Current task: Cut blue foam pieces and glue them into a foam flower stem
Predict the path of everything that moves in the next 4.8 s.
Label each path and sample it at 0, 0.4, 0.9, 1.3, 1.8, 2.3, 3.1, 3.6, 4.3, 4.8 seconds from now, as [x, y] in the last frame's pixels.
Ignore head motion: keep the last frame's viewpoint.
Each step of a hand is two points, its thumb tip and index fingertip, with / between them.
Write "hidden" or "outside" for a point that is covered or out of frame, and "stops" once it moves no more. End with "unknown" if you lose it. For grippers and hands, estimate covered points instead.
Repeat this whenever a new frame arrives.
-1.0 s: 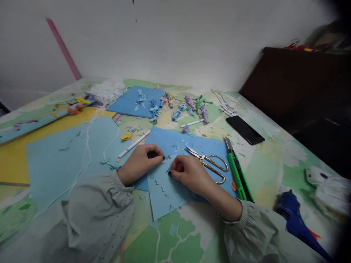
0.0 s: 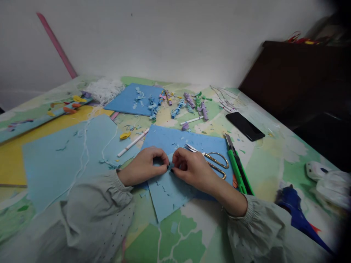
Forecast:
blue hot glue gun: [296, 211] [296, 211] [296, 211] [296, 211] [296, 211] [296, 211] [297, 216] [297, 218] [238, 221] [216, 214]
small light blue foam piece: [171, 167] [172, 167] [172, 166] [172, 163] [171, 161] [171, 160] [165, 152] [168, 158] [171, 163] [170, 163]
left hand: [166, 165]/[168, 166] [167, 167]/[171, 168] [170, 166]/[172, 163] [169, 162]/[169, 160] [170, 159]/[169, 157] [170, 158]/[168, 155] [163, 155]/[151, 152] [167, 159]/[152, 152] [170, 164]/[143, 161] [171, 164]/[144, 162]
right hand: [178, 170]/[173, 166] [179, 171]/[172, 166] [177, 171]/[173, 166] [175, 162]/[173, 165] [176, 162]/[174, 165] [176, 162]/[174, 164] [285, 188]/[275, 176] [294, 227]/[297, 218] [228, 235]/[209, 222] [204, 227]/[204, 233]

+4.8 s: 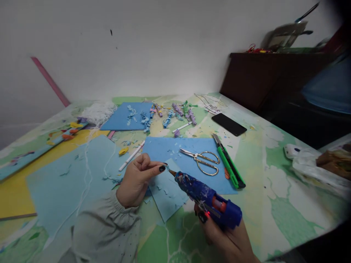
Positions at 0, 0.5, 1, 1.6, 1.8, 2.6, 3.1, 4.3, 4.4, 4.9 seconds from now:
blue hot glue gun: [207, 199] [207, 198] [206, 197] [206, 197] [205, 197] [247, 213] [261, 189] [262, 194] stops
small light blue foam piece: [166, 166] [167, 168] [167, 168] [167, 167] [167, 167] [166, 166] [169, 166] [174, 175] [174, 175] [176, 177]
left hand: [167, 166]/[144, 169] [167, 168]/[145, 170] [167, 168]/[145, 170] [167, 169]/[145, 170] [167, 169]/[145, 170] [166, 166]/[145, 169] [164, 167]/[144, 174] [171, 176]/[154, 182] [171, 176]/[154, 181] [174, 178]/[159, 176]
right hand: [200, 212]/[203, 219] [199, 210]/[201, 219] [196, 210]/[201, 219] [197, 211]/[203, 222] [196, 212]/[200, 220] [230, 211]/[224, 208] [256, 190]/[263, 181] [180, 178]/[180, 179] [181, 179]/[180, 179] [180, 180]/[182, 177]

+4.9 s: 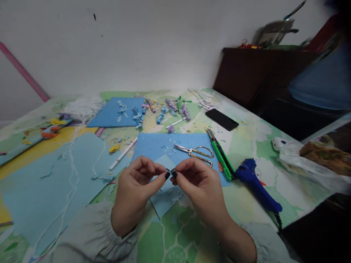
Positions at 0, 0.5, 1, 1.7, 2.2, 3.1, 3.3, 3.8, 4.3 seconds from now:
left hand: [168, 173]/[153, 173] [169, 174]/[153, 172] [169, 174]/[151, 175] [170, 174]/[164, 171] [167, 171]/[160, 169] [167, 170]/[158, 169] [167, 170]/[157, 168] [168, 171]/[158, 171] [169, 173]/[158, 175]

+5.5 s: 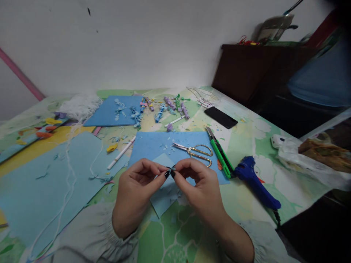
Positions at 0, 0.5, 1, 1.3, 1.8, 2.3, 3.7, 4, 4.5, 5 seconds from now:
left hand: [167, 173]/[158, 175] [168, 174]/[160, 178] [168, 174]/[160, 179] [167, 174]/[159, 179] [165, 178]/[164, 180] [164, 174]/[158, 178] [165, 168]/[154, 168] [166, 170]/[155, 169] stops
right hand: [177, 173]/[175, 172] [178, 174]/[175, 175] [180, 173]/[175, 176] [179, 174]/[175, 176] [179, 173]/[177, 172] [175, 176]/[173, 174] [183, 169]/[178, 169] [179, 173]/[174, 172] stops

